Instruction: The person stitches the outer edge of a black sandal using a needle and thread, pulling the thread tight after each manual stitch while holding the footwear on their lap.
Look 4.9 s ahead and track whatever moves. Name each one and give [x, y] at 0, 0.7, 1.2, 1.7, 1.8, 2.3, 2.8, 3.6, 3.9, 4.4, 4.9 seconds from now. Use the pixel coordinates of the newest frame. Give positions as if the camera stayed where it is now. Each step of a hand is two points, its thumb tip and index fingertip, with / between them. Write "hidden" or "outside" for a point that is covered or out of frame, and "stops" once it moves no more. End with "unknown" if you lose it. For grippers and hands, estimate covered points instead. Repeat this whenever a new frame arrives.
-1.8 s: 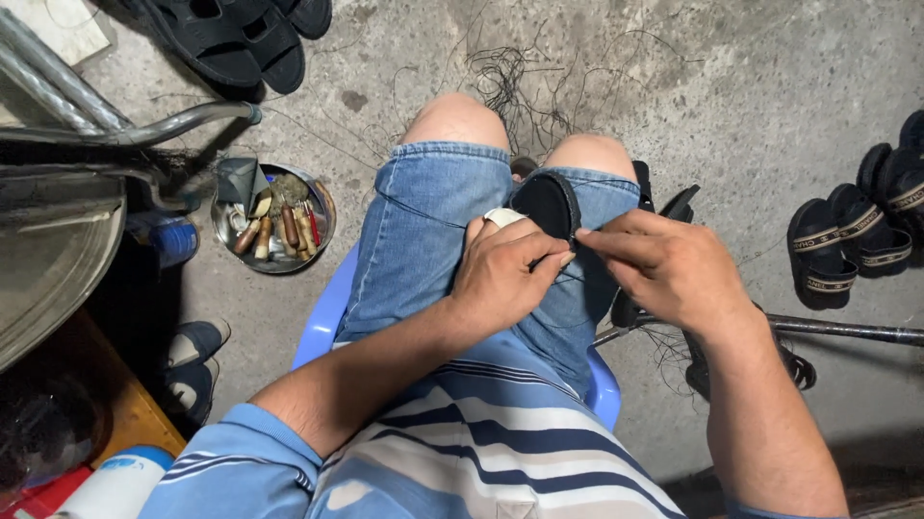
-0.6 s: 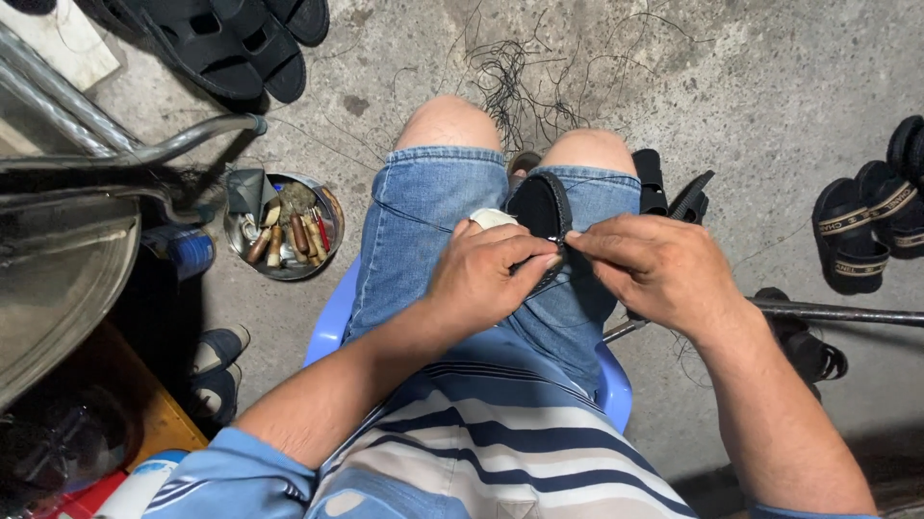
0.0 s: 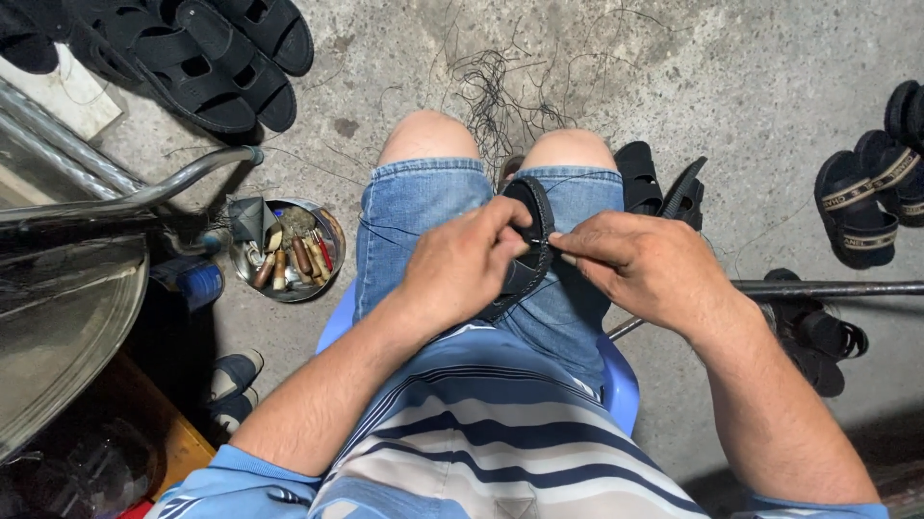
black sandal: [523, 242] [514, 242] [501, 265] [500, 258] [504, 255] [521, 247] [517, 252] [501, 283] [501, 283] [523, 259] [522, 243]
stitching awl with brass-ended handle: [557, 244] [614, 246] [569, 247] [584, 247] [587, 247] [601, 246] [583, 264] hidden hidden [558, 279] [559, 266]
black sewing thread: [390, 231] [396, 226] [513, 254] [564, 281] [568, 273] [548, 254] [549, 273] [559, 308] [401, 277] [396, 270] [399, 264]
left hand: [517, 250]/[531, 225] [517, 261]/[546, 220] [495, 248]/[501, 211] [479, 281]/[479, 284] [476, 287]/[476, 289] [535, 289]/[524, 240] [532, 279]/[519, 215] [438, 257]/[446, 234] [222, 284]/[177, 254] [531, 291]/[531, 276] [543, 279]/[547, 276]
right hand: [570, 256]/[553, 244] [561, 256]/[564, 250] [527, 250]/[522, 240] [871, 210]/[873, 183] [683, 242]/[671, 212] [555, 248]/[549, 241] [549, 254]/[542, 248] [662, 240]/[651, 207] [631, 292]/[613, 258] [594, 294]/[556, 273] [585, 281]/[558, 260]

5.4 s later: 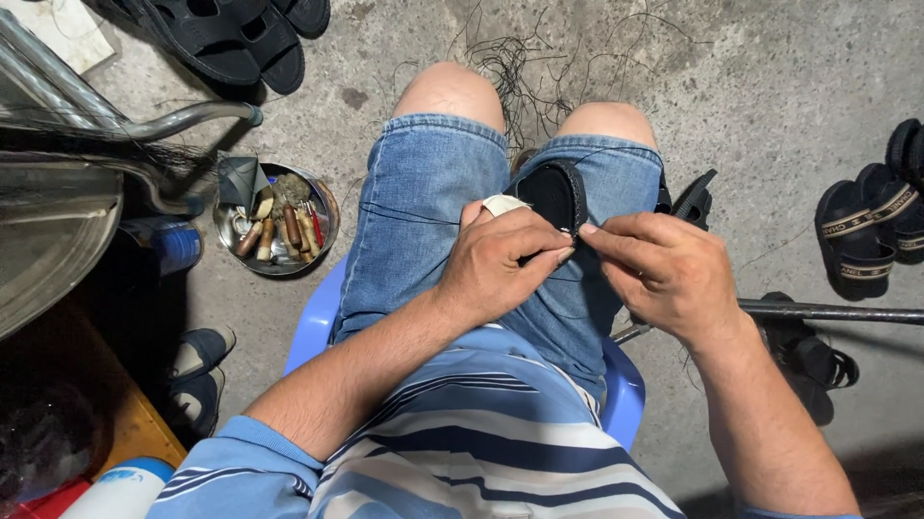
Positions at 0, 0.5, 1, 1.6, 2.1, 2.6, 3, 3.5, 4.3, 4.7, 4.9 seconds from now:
black sandal: [549, 205] [566, 206] [556, 212] [554, 224] [544, 223] [537, 222] [541, 202] [554, 238] [564, 315] [563, 332] [563, 339]
stitching awl with brass-ended handle: [580, 235] [583, 238] [612, 242] [649, 247] [605, 245] [617, 244] [627, 244] [646, 274] [618, 384] [617, 402] [612, 414]
black sewing thread: [411, 216] [438, 218] [419, 228] [593, 270] [551, 245] [589, 267] [583, 248] [592, 264] hidden hidden hidden
left hand: [564, 250]/[570, 245] [570, 274]/[578, 267] [567, 243]/[594, 217] [545, 260]/[572, 191] [526, 234]/[540, 196] [519, 261]/[511, 269] [506, 328]/[524, 334] [560, 247]/[574, 240] [554, 373]/[578, 313] [553, 375]/[580, 328] [551, 383]/[577, 351]
right hand: [600, 253]/[585, 235] [604, 261]/[589, 242] [615, 290]/[588, 239] [617, 245]/[620, 264] [571, 241]/[560, 233] outside [585, 234]/[581, 227] [604, 262]/[600, 257] [583, 364]/[577, 353] [584, 387]/[583, 375] [581, 395]/[577, 387]

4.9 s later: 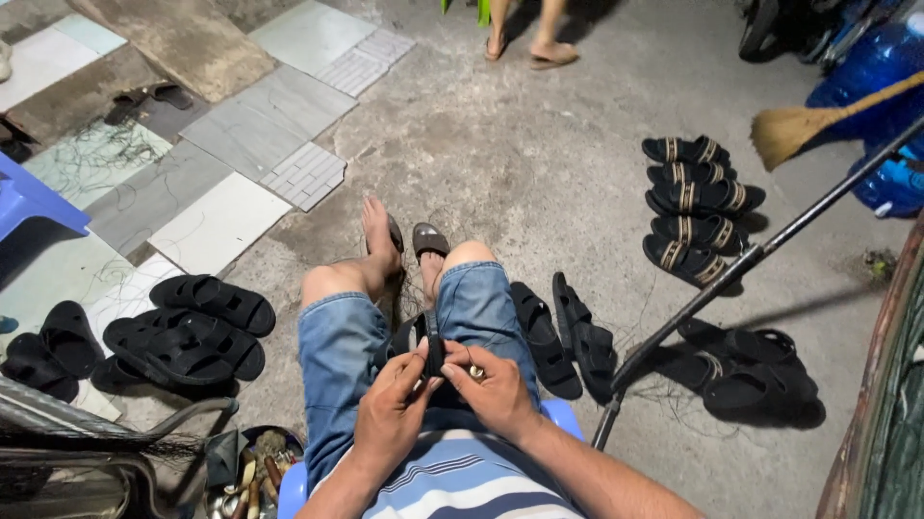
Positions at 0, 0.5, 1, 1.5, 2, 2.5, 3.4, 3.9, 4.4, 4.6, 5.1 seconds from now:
black sandal: [423, 346] [411, 354] [414, 310] [395, 317] [403, 304] [409, 301] [413, 300] [407, 290] [407, 303] stops
stitching awl with brass-ended handle: [475, 372] [467, 367] [456, 302] [439, 304] [421, 305] [434, 302] [431, 294] [429, 295] [458, 293] [456, 292] [463, 296]
black sewing thread: hidden hidden hidden [334, 327] [341, 334] [345, 338] [338, 321] [338, 318] [342, 323] [341, 321] [464, 329]
left hand: [436, 380]/[429, 344] [430, 379]/[420, 343] [421, 325]/[408, 296] [211, 353]/[186, 350] [415, 318]/[412, 314] [425, 311]/[428, 306] [406, 318]/[406, 324] [411, 304]/[422, 286] [409, 310]/[417, 285] [412, 319]/[402, 279] [390, 303]/[397, 299]
right hand: [448, 369]/[444, 366] [444, 367]/[445, 363] [441, 315]/[452, 317] [468, 257]/[450, 249] [441, 305]/[425, 304] [454, 302]/[436, 301] [443, 298]/[432, 296] [438, 300]/[428, 297] [442, 306]/[435, 298] [438, 303]/[440, 305] [505, 281]/[499, 280]

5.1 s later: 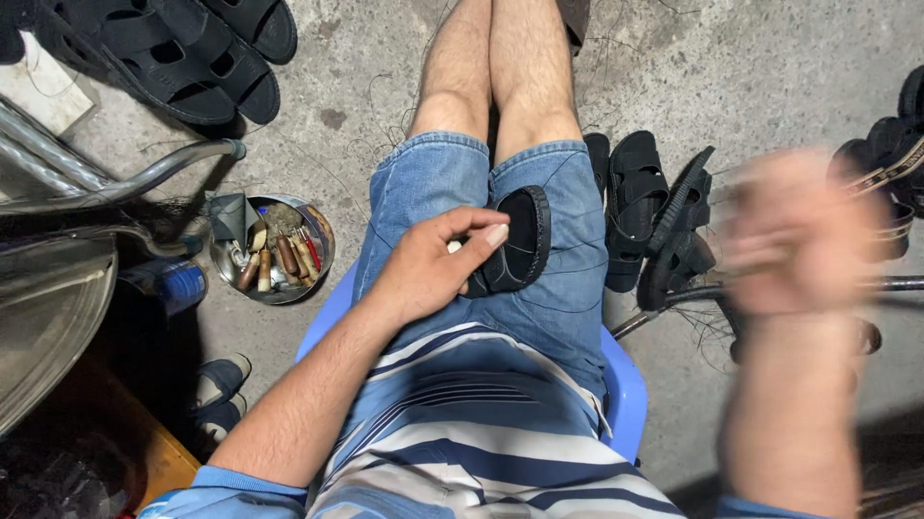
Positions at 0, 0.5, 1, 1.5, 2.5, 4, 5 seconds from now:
black sandal: [513, 242] [510, 238] [517, 244] [520, 235] [516, 226] [532, 215] [519, 233]
stitching awl with brass-ended handle: [615, 272] [615, 268] [616, 260] [608, 250] [546, 253] hidden [615, 262]
black sewing thread: [570, 259] [565, 280] [559, 264] [556, 261] [399, 230] [409, 234] [410, 247]
left hand: [498, 235]/[508, 219] [485, 278]/[492, 282] [488, 295]/[504, 303] [523, 254]/[534, 237] [528, 267]/[527, 249] [560, 270]/[570, 260] [525, 279]/[531, 234]
right hand: [672, 229]/[663, 220] [592, 276]/[581, 223] [577, 255]/[573, 257] [558, 259]/[554, 254] [592, 268]/[549, 249] [586, 268]/[572, 253] [588, 265]/[586, 270]

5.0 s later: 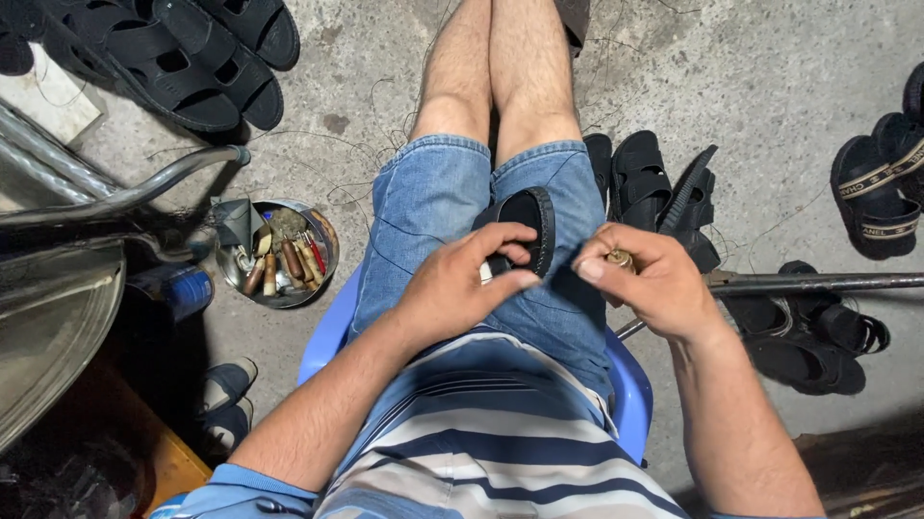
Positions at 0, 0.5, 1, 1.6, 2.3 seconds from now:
black sandal: [520, 231] [526, 219] [507, 245] [510, 237] [499, 247]
stitching awl with brass-ended handle: [616, 259] [549, 260] [581, 261] [619, 261] [689, 192]
black sewing thread: [411, 245] [522, 260] [576, 235] [559, 258] [433, 238]
left hand: [527, 276]/[532, 232] [506, 255]/[516, 229] [472, 263]/[487, 252] [510, 314]/[520, 281] [369, 185]/[375, 179]
right hand: [589, 262]/[588, 267] [544, 259]/[534, 247] [920, 111]/[866, 107] [580, 260]/[562, 248] [684, 214]/[650, 182]

